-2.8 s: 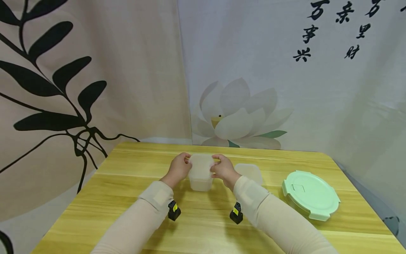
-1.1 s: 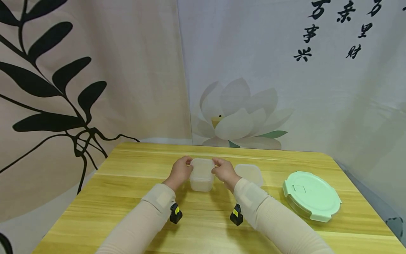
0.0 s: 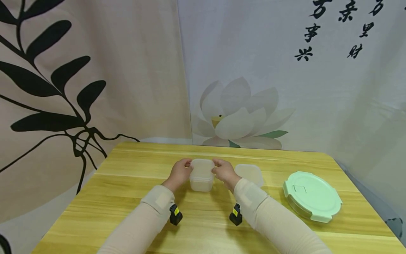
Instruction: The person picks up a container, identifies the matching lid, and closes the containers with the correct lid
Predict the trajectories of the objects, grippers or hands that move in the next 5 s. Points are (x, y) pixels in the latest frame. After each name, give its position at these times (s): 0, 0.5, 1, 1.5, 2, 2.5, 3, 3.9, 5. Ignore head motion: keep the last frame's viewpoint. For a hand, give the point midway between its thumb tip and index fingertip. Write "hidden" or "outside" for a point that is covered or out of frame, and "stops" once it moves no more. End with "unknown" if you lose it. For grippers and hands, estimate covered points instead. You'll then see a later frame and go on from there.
left hand: (188, 163) (189, 163) (189, 163) (189, 164) (189, 165) (189, 166) (190, 169) (189, 172) (188, 167)
right hand: (208, 165) (208, 164) (208, 164) (207, 164) (208, 165) (208, 167) (208, 169) (206, 176) (208, 169)

